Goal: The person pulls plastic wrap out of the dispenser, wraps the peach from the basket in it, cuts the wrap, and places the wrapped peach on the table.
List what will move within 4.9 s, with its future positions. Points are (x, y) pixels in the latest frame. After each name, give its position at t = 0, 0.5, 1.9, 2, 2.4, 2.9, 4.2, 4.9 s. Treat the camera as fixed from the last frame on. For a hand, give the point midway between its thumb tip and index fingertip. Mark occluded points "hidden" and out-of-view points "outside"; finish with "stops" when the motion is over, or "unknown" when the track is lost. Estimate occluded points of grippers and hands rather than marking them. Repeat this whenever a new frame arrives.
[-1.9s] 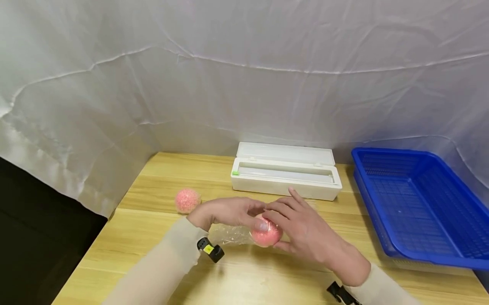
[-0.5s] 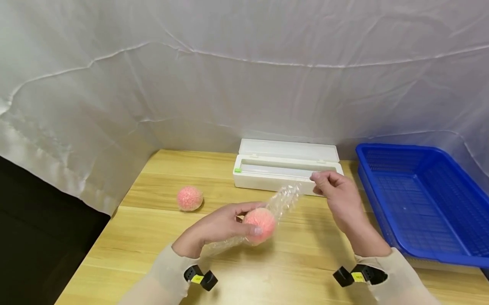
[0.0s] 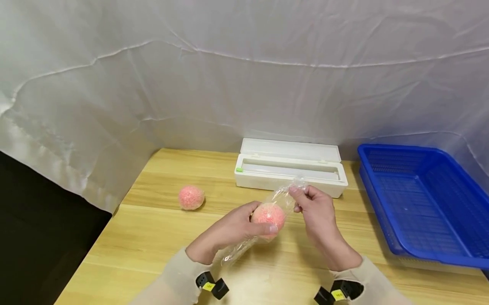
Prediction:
pink and cream peach: (269, 220) (272, 220) (276, 233) (277, 232) (277, 225) (279, 217) (274, 210) (270, 209)
clear plastic wrap sheet: (270, 217) (276, 215) (278, 227) (279, 227) (282, 221) (283, 212) (275, 205) (272, 204)
left hand: (275, 218) (277, 220) (276, 233) (276, 233) (282, 223) (285, 218) (272, 202) (269, 197)
right hand: (291, 193) (280, 193) (280, 205) (281, 206) (284, 211) (287, 201) (281, 195) (280, 196)

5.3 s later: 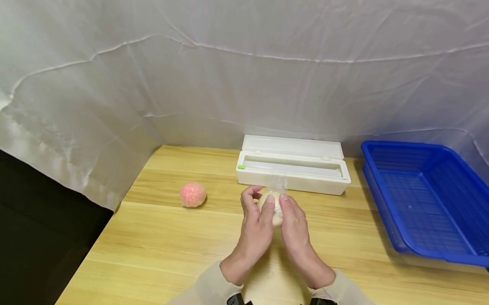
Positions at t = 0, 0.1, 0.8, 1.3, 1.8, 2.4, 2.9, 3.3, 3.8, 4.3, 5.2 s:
pink and cream peach: (273, 208) (273, 208) (274, 211) (279, 206) (275, 207) (267, 204) (274, 205) (277, 207) (275, 205) (279, 196) (277, 221)
clear plastic wrap sheet: (275, 202) (275, 203) (274, 206) (279, 201) (275, 202) (268, 200) (272, 197) (274, 198) (273, 196) (275, 188) (285, 210)
left hand: (269, 192) (267, 190) (261, 183) (268, 188) (277, 194) (269, 191) (274, 197) (276, 197) (270, 193) (265, 190) (285, 221)
right hand: (280, 195) (280, 195) (277, 196) (283, 191) (277, 193) (274, 200) (275, 196) (278, 193) (277, 191) (295, 185) (302, 181)

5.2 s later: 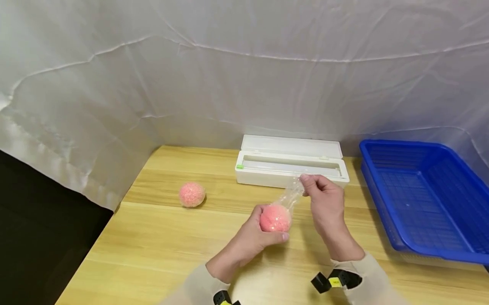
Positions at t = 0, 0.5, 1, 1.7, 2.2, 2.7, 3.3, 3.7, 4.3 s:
pink and cream peach: (275, 220) (276, 224) (271, 224) (275, 225) (278, 233) (280, 239) (283, 231) (280, 227) (274, 221)
clear plastic wrap sheet: (283, 209) (284, 212) (279, 210) (283, 215) (284, 222) (282, 235) (285, 228) (284, 224) (276, 219)
left hand: (283, 220) (282, 223) (279, 224) (283, 223) (286, 227) (286, 240) (282, 226) (286, 221) (282, 214)
right hand: (300, 181) (297, 179) (307, 176) (289, 188) (293, 192) (285, 209) (289, 206) (290, 209) (276, 203)

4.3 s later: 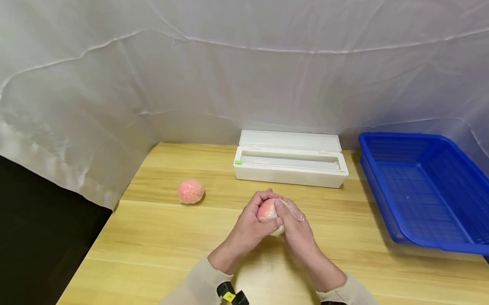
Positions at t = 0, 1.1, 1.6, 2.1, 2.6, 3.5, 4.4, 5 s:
pink and cream peach: (273, 216) (278, 216) (274, 211) (276, 206) (276, 205) (276, 207) (276, 210) (272, 206)
clear plastic wrap sheet: (275, 214) (278, 216) (274, 211) (276, 206) (276, 205) (276, 207) (276, 210) (272, 206)
left hand: (281, 210) (286, 203) (280, 194) (279, 185) (275, 185) (275, 186) (276, 191) (271, 184)
right hand: (275, 198) (283, 193) (277, 190) (280, 189) (281, 187) (280, 193) (277, 191) (276, 186)

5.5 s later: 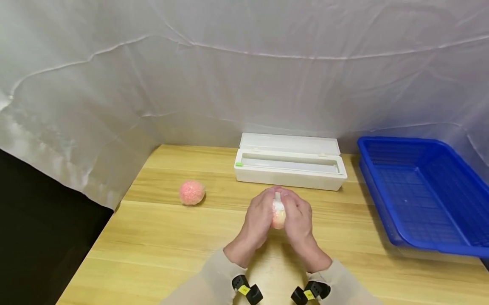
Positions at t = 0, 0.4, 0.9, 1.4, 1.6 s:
pink and cream peach: (278, 211) (274, 208) (279, 211) (277, 209) (269, 202)
clear plastic wrap sheet: (278, 211) (274, 208) (279, 211) (277, 209) (269, 202)
left hand: (280, 189) (277, 187) (281, 191) (278, 191) (269, 187)

